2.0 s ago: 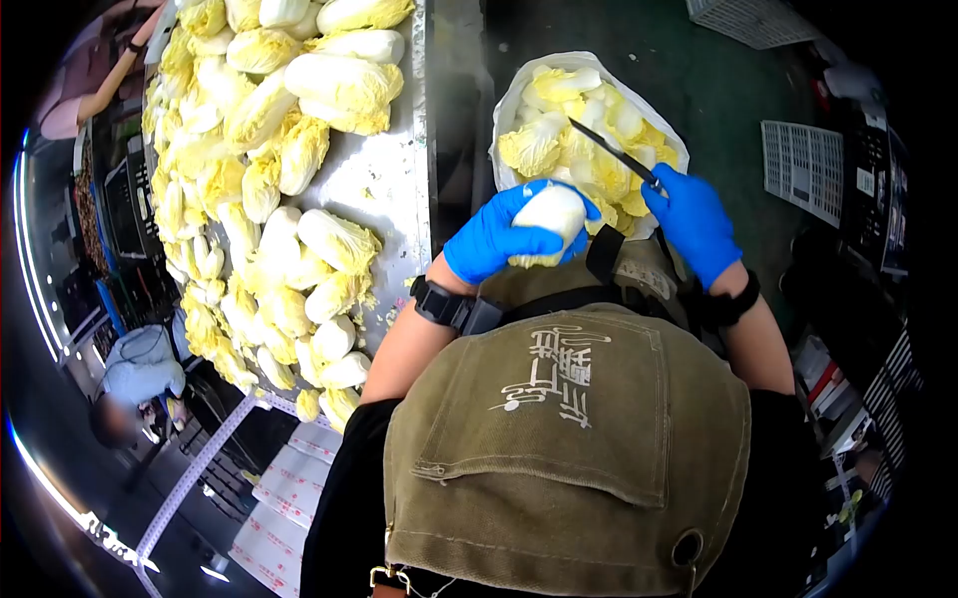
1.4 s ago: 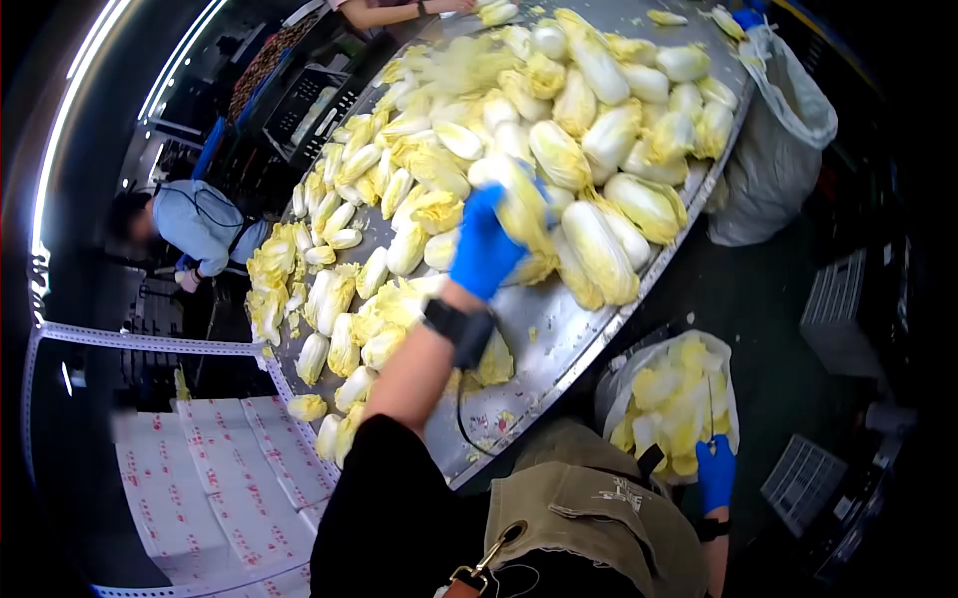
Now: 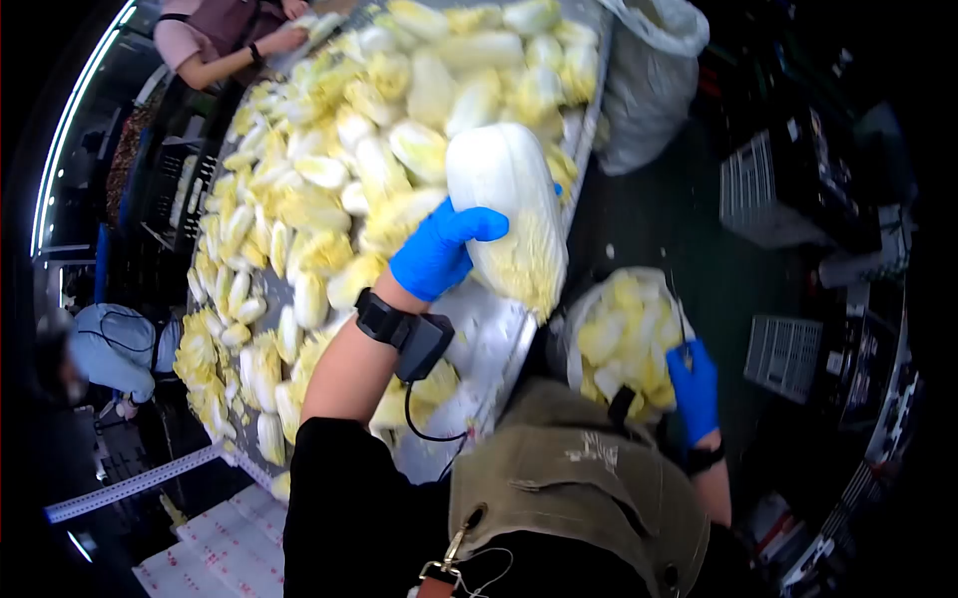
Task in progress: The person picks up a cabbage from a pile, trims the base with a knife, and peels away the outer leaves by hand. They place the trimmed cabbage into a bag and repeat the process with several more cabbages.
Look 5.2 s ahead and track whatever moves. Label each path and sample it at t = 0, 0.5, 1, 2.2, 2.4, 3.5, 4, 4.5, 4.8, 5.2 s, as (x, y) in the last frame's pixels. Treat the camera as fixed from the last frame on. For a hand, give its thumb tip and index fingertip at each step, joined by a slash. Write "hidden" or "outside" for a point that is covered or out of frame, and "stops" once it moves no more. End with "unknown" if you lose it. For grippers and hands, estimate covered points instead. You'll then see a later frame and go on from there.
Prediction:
knife with wooden handle: (681, 326) (642, 381) (647, 412) (677, 343) (685, 338) (713, 345) (708, 350) (729, 350) (724, 345) (641, 320)
napa cabbage: (507, 217) (623, 389) (645, 408) (634, 372) (654, 370) (672, 361) (672, 360) (690, 365) (677, 379) (587, 366)
cabbage leaf: hidden hidden hidden hidden (646, 356) (652, 371) (641, 371) (615, 369) hidden hidden
left hand: (503, 222)/(533, 171) (649, 413)/(650, 363) (668, 435)/(672, 388) (652, 364)/(651, 342) (667, 373)/(663, 342) (671, 381)/(661, 341) (648, 359)/(643, 339) (627, 347)/(619, 337) (645, 350)/(619, 315) (616, 382)/(585, 341)
right hand: (672, 353)/(678, 354) (681, 406)/(688, 401) (692, 422)/(696, 418) (668, 377)/(668, 351) (673, 380)/(682, 344) (688, 371)/(691, 346) (691, 361)/(695, 363) (721, 358)/(711, 372) (712, 367)/(695, 357) (631, 352)/(622, 343)

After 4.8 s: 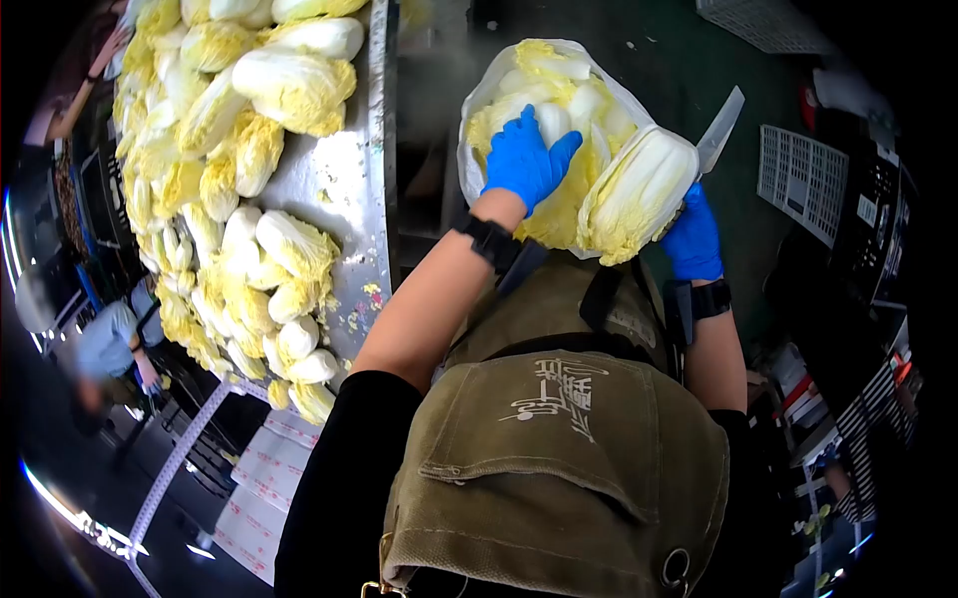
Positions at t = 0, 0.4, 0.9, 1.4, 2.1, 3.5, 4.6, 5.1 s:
knife with wooden handle: (709, 147) (532, 111) (328, 171) (318, 160) (338, 193) stops
napa cabbage: (638, 194) (455, 194) (344, 213) (323, 222) (332, 229) stops
white sack of cabbage leaves: (560, 142) (560, 142) (560, 142) (560, 142) (567, 153) (567, 163) (552, 159) (571, 157)
left hand: (573, 155)/(523, 112) (464, 218)/(423, 162) (332, 223)/(301, 230) (373, 228)/(340, 189) (494, 158)/(492, 156) (598, 214)/(603, 148) (598, 187)/(592, 153) (495, 163)/(501, 169)
right hand: (688, 177)/(661, 161) (491, 163)/(484, 151) (333, 167)/(330, 161) (305, 138)/(312, 145) (536, 180)/(540, 116) (635, 155)/(642, 129) (606, 156)/(599, 118) (542, 195)/(519, 154)

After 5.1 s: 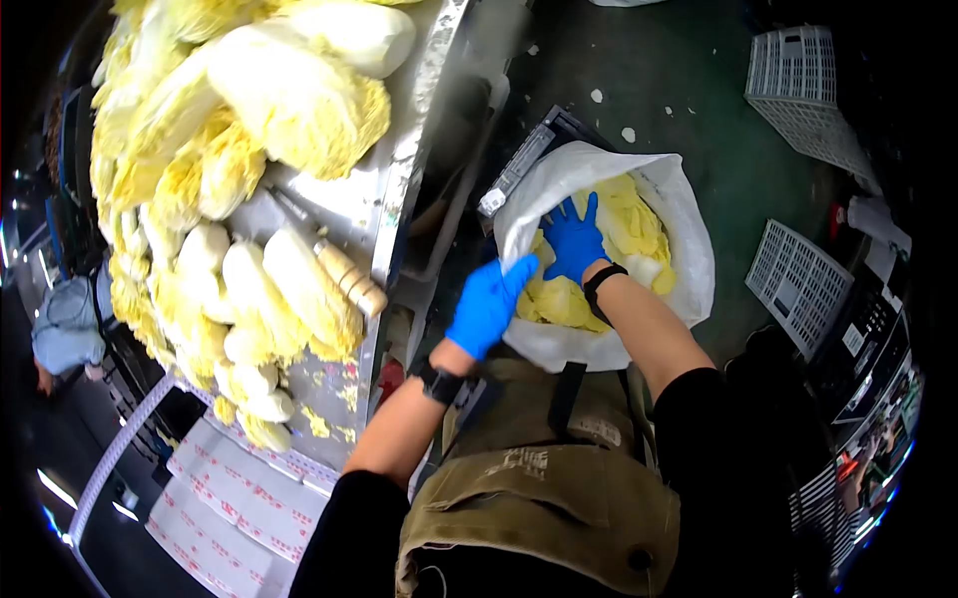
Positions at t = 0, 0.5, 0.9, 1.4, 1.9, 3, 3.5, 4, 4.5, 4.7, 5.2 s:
knife with wooden handle: (329, 257) (329, 257) (329, 257) (422, 231) (681, 312) (739, 325) (706, 292) (737, 320) (711, 297) (706, 297) (691, 303)
napa cabbage: (311, 292) (311, 292) (318, 285) (344, 239) (553, 352) (624, 342) (607, 349) (572, 319) (622, 335) (621, 339) (570, 338)
left hand: (531, 263)/(532, 264) (493, 369)/(480, 335) (281, 274)/(239, 269) (348, 249)/(304, 235) (572, 501)/(515, 354) (666, 403)/(662, 323) (630, 395)/(644, 327) (560, 322)/(610, 262) (652, 378)/(657, 307) (645, 387)/(654, 321) (618, 375)/(618, 316)
right hand: (553, 276)/(539, 223) (543, 271)/(545, 229) (340, 304)/(303, 254) (432, 323)/(439, 293) (548, 463)/(601, 371) (694, 395)/(706, 351) (664, 393)/(667, 325) (719, 327)/(705, 302) (659, 393)/(676, 329) (659, 386)/(675, 332) (670, 348)/(696, 300)

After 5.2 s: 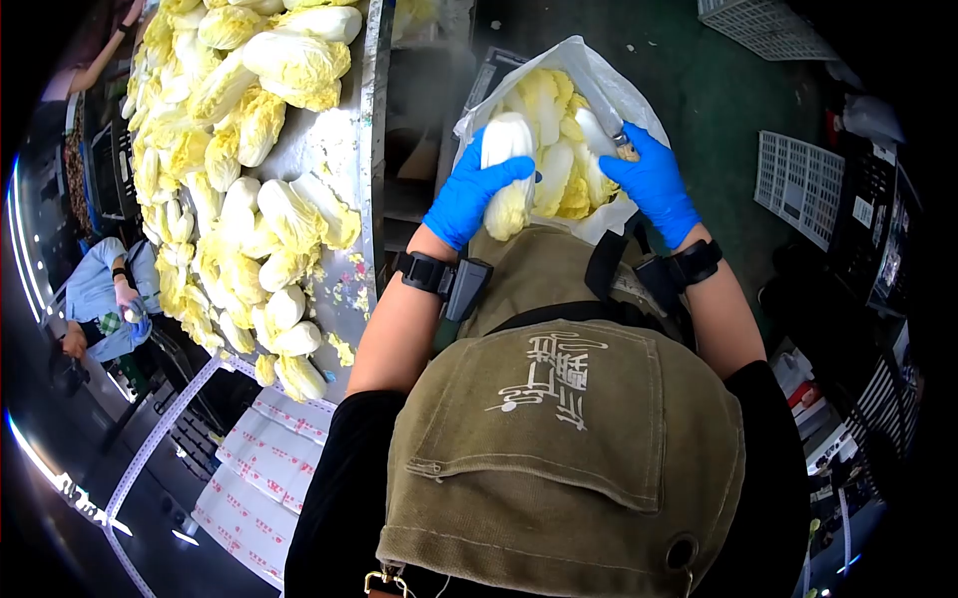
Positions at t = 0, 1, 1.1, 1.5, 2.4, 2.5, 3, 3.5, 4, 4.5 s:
knife with wooden handle: (611, 130) (587, 109) (603, 106) (558, 105) (577, 119) (583, 117) (584, 137) (548, 198) (611, 165) (542, 212)
napa cabbage: (507, 173) (516, 183) (492, 180) (528, 172) (550, 182) (510, 188) (511, 189) (531, 200) (527, 223) (527, 208)
left hand: (524, 158)/(524, 131) (526, 161)/(526, 137) (502, 152)/(509, 136) (515, 138)/(544, 121) (536, 153)/(551, 143) (520, 164)/(536, 159) (538, 202)/(536, 161) (562, 223)/(554, 179) (555, 242)/(551, 197) (560, 237)/(549, 182)
right hand: (595, 159)/(607, 121) (586, 176)/(589, 151) (596, 171)/(597, 146) (548, 184)/(559, 135) (570, 182)/(574, 166) (581, 179)/(585, 165) (599, 207)/(598, 181) (602, 239)/(614, 216) (638, 202)/(648, 192) (602, 240)/(614, 225)

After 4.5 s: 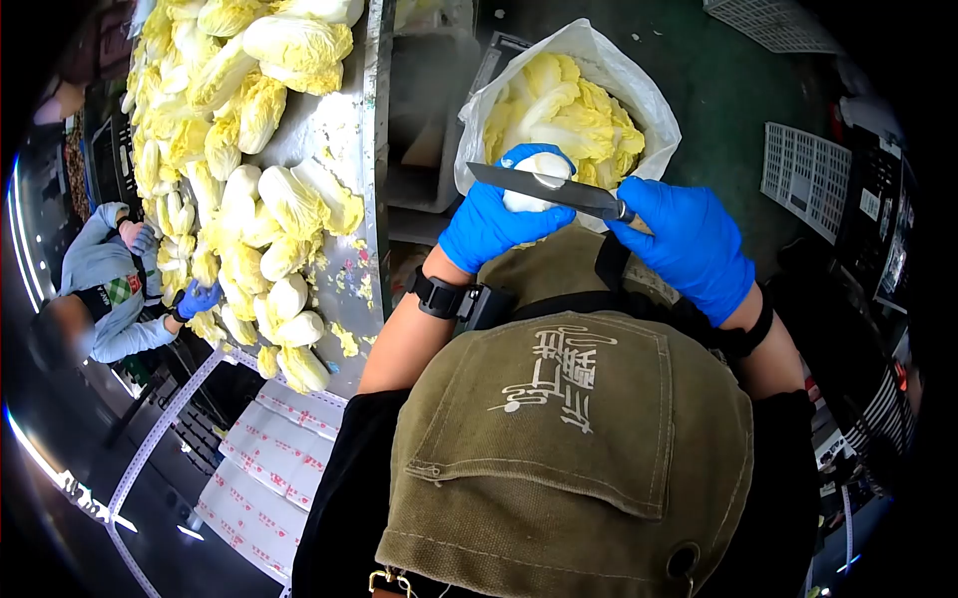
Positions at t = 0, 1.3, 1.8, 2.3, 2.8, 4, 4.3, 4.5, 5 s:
knife with wooden handle: (554, 190) (595, 104) (557, 146) (545, 164) hidden (523, 93) (415, 17) outside (624, 112)
napa cabbage: (537, 187) (525, 166) (506, 185) (518, 184) (431, 172) hidden hidden hidden hidden
napa cabbage: hidden hidden hidden hidden hidden (222, 69) (199, 123) (288, 129) (504, 175)
left hand: (573, 217)/(560, 160) (543, 153)/(542, 126) (509, 161)/(536, 141) (529, 173)/(550, 151) (405, 148)/(476, 127) (232, 87)/(209, 58) (187, 149)/(196, 117) (270, 179)/(292, 98) (524, 158)/(529, 116)
right hand: (616, 219)/(628, 205) (600, 175)/(600, 155) (609, 181)/(609, 154) (610, 189)/(614, 167) (636, 159)/(648, 144) (518, 123)/(543, 117) (413, 83)/(418, 72) (323, 41)/(327, 42) (600, 129)/(601, 123)

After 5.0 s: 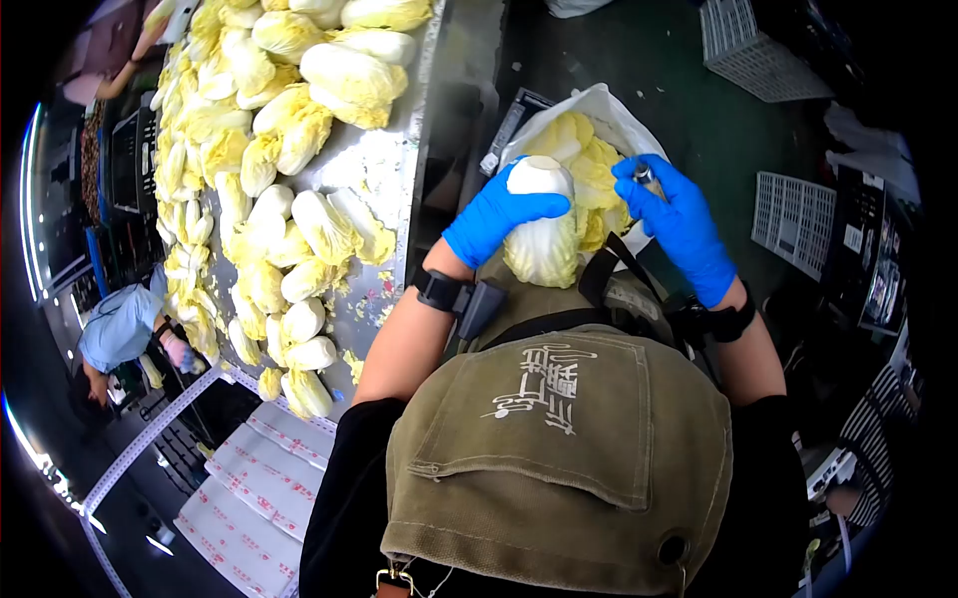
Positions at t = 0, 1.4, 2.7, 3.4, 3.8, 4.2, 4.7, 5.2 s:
knife with wooden handle: (641, 173) (664, 216) (651, 148) (653, 146) (689, 167) (652, 147) (673, 147) (672, 148)
napa cabbage: (540, 220) (583, 244) (596, 213) (586, 213) (542, 194) (551, 206) (616, 188) (615, 195)
left hand: (560, 207)/(563, 172) (597, 275)/(596, 215) (597, 191)/(589, 166) (589, 190)/(583, 165) (510, 160)/(523, 152) (527, 175)/(550, 162) (578, 185)/(569, 156) (609, 198)/(602, 162)
right hand: (622, 187)/(622, 182) (647, 234)/(652, 225) (605, 208)/(620, 183) (606, 196)/(624, 177) (638, 172)/(645, 169) (616, 194)/(627, 171) (623, 195)/(633, 165) (626, 207)/(635, 172)

